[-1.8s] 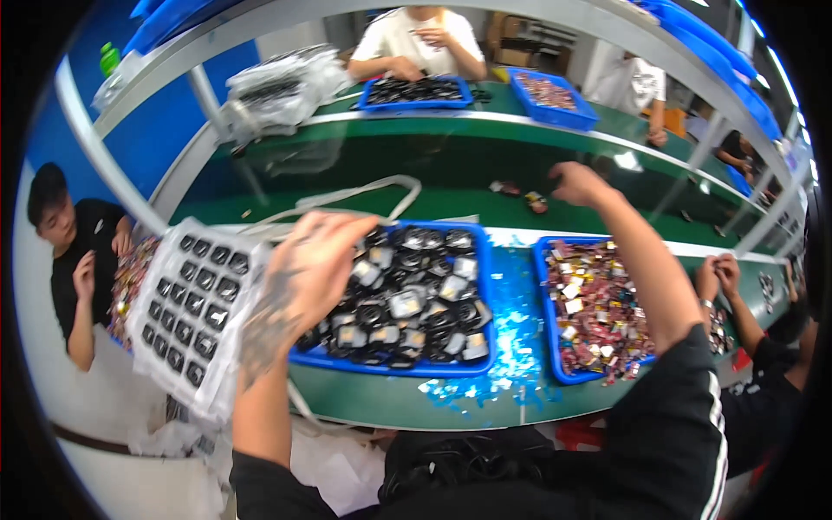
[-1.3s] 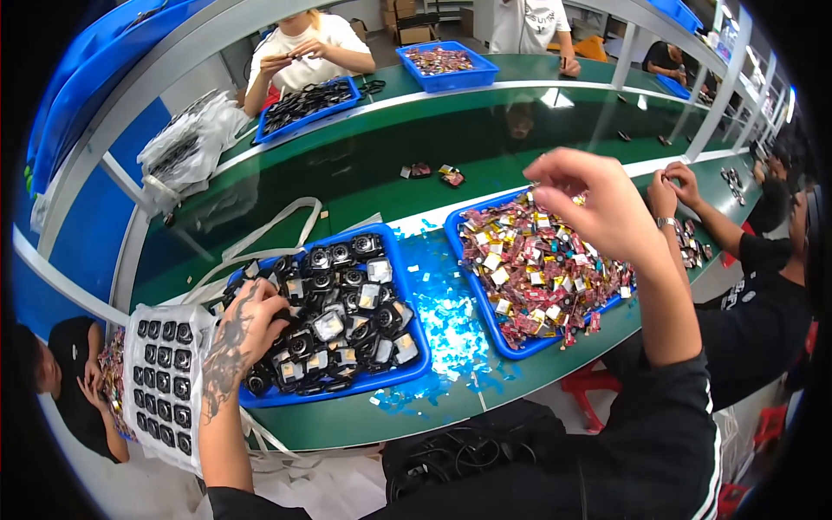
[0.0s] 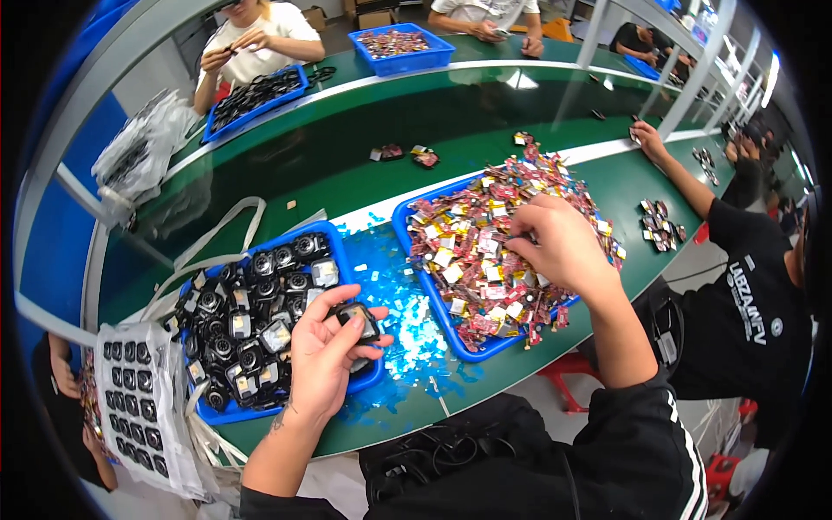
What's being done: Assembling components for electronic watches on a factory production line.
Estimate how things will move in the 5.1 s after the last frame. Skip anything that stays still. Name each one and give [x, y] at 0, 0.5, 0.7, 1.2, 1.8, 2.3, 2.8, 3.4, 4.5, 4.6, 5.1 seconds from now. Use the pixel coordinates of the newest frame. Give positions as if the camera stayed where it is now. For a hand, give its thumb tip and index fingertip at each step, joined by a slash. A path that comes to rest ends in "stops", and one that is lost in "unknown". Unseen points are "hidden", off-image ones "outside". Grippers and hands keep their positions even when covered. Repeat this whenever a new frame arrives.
black watch case: [358, 321] [322, 313] [333, 322] [315, 322] [319, 306] [346, 313] [345, 318] [351, 322] hidden hidden [359, 362]
red circuit board with battery: [516, 247] [471, 281] [369, 362] [347, 334] [363, 328] [341, 336] [343, 341] hidden [433, 311] [430, 375] [358, 344]
left hand: [357, 316]/[356, 290] [376, 331]/[377, 303] [403, 340]/[397, 321] [385, 333]/[382, 330] [363, 323]/[371, 287] [375, 334]/[359, 278] [381, 337]/[368, 285] [383, 341]/[377, 293] [436, 317]/[441, 302] [442, 352]/[446, 332] [408, 355]/[410, 347]
right hand: [514, 244]/[523, 233] [486, 250]/[497, 242] [417, 317]/[426, 306] [408, 338]/[407, 334] [417, 322]/[414, 311] [380, 321]/[379, 313] [384, 321]/[381, 320] [387, 321]/[395, 321] [462, 288]/[457, 269] [479, 313]/[485, 306] [421, 343]/[426, 332]

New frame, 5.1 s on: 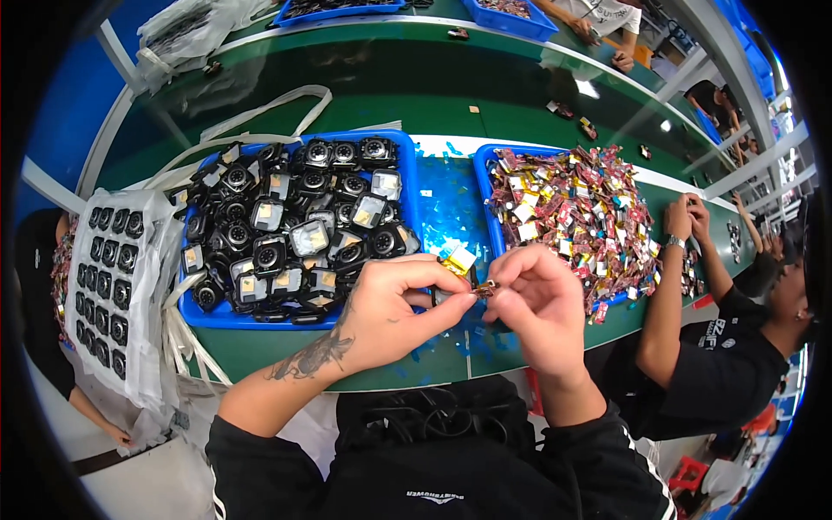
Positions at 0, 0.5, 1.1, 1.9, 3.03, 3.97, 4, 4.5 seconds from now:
black watch case: [449, 294] [456, 274] [457, 269] [455, 118] [521, 118] stops
red circuit board with battery: [468, 270] [462, 261] [460, 270] [449, 109] [515, 109] stops
black watch case: hidden hidden hidden hidden [431, 278] [386, 239] [392, 240] [404, 243]
red circuit board with battery: hidden hidden hidden hidden [459, 233] [461, 276] [459, 281] [449, 278]
left hand: [465, 302]/[467, 295] [456, 298]/[464, 251] [454, 293]/[449, 219] [316, 248]/[307, 222] [443, 272]/[470, 259] [431, 275]/[435, 241] [429, 270]/[434, 242] [441, 284]/[441, 267]
right hand: [493, 293]/[498, 283] [474, 283]/[498, 259] [472, 278]/[496, 232] [456, 122]/[469, 94] [474, 217]/[468, 218] [458, 249]/[458, 249] [457, 254]/[457, 252] [450, 265]/[454, 250]

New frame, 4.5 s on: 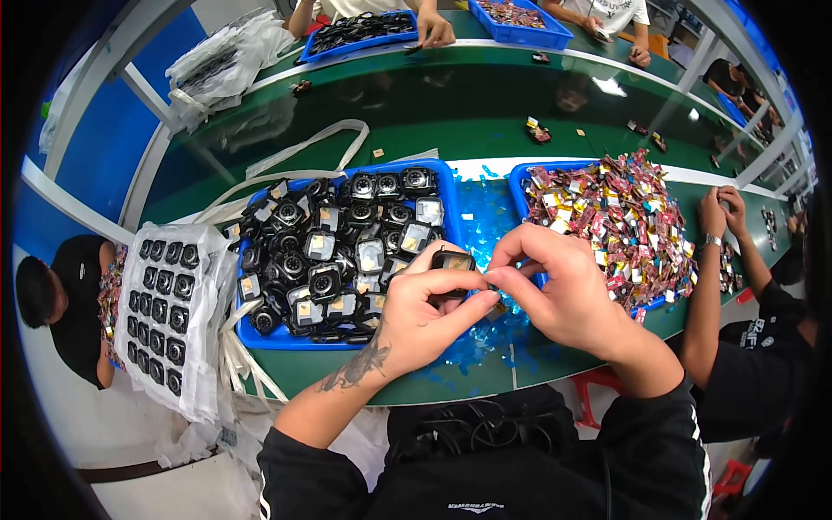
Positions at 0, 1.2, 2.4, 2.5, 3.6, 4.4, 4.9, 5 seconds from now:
black watch case: [452, 264] [457, 265] hidden hidden [482, 265] hidden hidden hidden
red circuit board with battery: [495, 294] [497, 297] [429, 346] [436, 341] [490, 301] hidden hidden hidden
left hand: [488, 299]/[487, 284] [490, 298]/[491, 285] [428, 303]/[435, 287] [429, 302]/[437, 292] [475, 293]/[483, 243] [450, 298]/[455, 262] [458, 317]/[468, 288] [452, 311]/[463, 287]
right hand: [495, 282]/[498, 268] [498, 282]/[505, 274] [453, 301]/[439, 288] [450, 303]/[437, 290] [498, 282]/[500, 274] [473, 309]/[477, 291] [479, 335]/[506, 307] [467, 326]/[493, 298]

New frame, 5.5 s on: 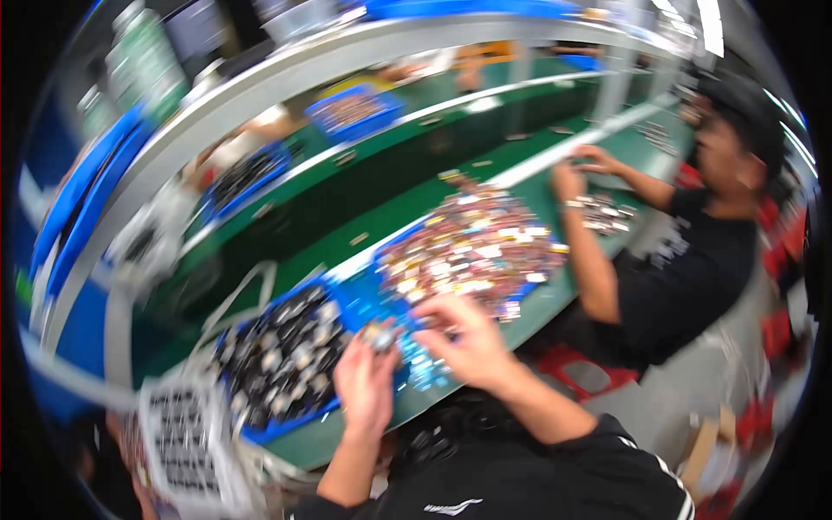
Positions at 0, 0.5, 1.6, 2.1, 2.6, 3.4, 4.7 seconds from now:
black watch case: [380, 337] [388, 318] [329, 348] [322, 358] [366, 353] hidden [294, 244]
red circuit board with battery: hidden [401, 324] [328, 355] [317, 363] [361, 366] hidden [286, 245]
left hand: [371, 343]/[381, 326] [395, 341]/[385, 314] [403, 365]/[399, 355] [385, 370]/[376, 341] [370, 380]/[350, 359] [377, 373]/[360, 352] [301, 363]/[295, 350]
right hand: [418, 342]/[417, 318] [427, 345]/[416, 328] [408, 354]/[408, 343] [391, 358]/[392, 339] [376, 371]/[372, 346] [376, 369]/[377, 358] [365, 249]/[367, 242]

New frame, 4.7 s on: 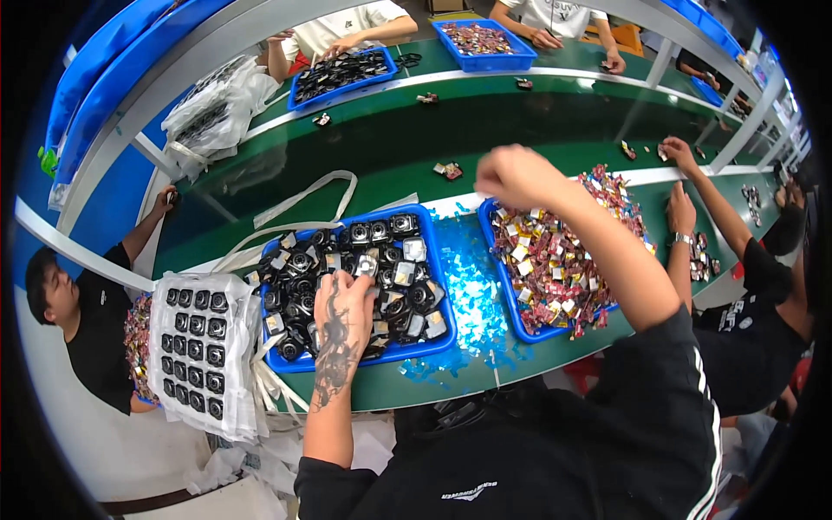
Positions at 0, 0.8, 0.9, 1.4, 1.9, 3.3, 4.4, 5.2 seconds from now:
black watch case: [365, 268] [457, 303] [474, 295] [464, 291] [459, 307] [456, 314] [443, 300] [478, 306]
red circuit board with battery: hidden [553, 234] [548, 258] [494, 291] [487, 307] [485, 319] [498, 318] [486, 333]
left hand: [369, 294]/[368, 279] [447, 295]/[449, 272] [475, 288]/[483, 273] [497, 306]/[490, 295] [487, 316]/[483, 309] [483, 326]/[480, 316] [441, 302]/[432, 272] unknown
right hand: [485, 193]/[488, 187] [554, 231]/[555, 224] [544, 250]/[548, 245] [500, 286]/[501, 275] [492, 304]/[494, 298] [491, 312]/[494, 307] [498, 316]/[496, 305] [485, 320]/[488, 313]

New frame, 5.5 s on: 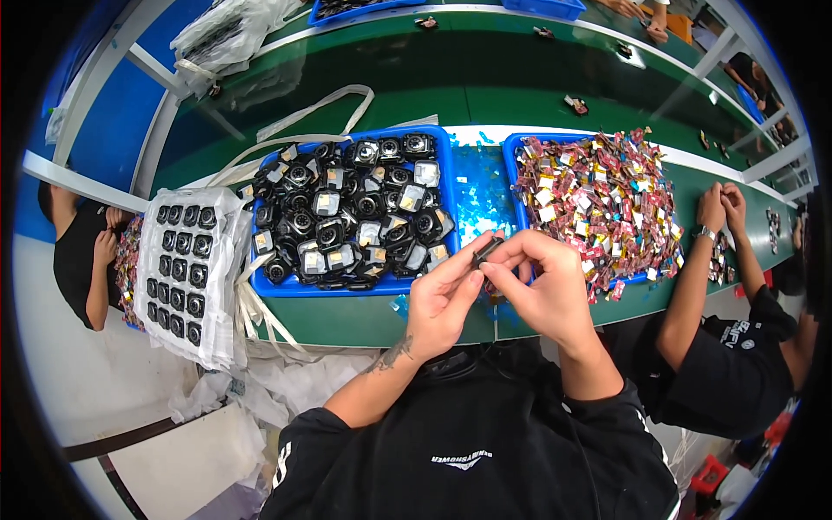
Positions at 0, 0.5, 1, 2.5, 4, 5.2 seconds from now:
black watch case: [487, 250] [476, 242] [471, 245] [471, 281] stops
red circuit board with battery: [493, 285] [479, 276] [469, 287] [473, 281] [491, 278] [487, 281]
left hand: [481, 275]/[485, 233] [464, 264]/[470, 229] [453, 263]/[478, 240] [478, 309]/[483, 296] [479, 299]/[476, 258] [477, 300]/[472, 254]
right hand: [492, 267]/[502, 262] [480, 292]/[491, 267] [473, 284]/[479, 273] [513, 266]/[506, 257] [494, 286]/[502, 287] [489, 290]/[502, 288]

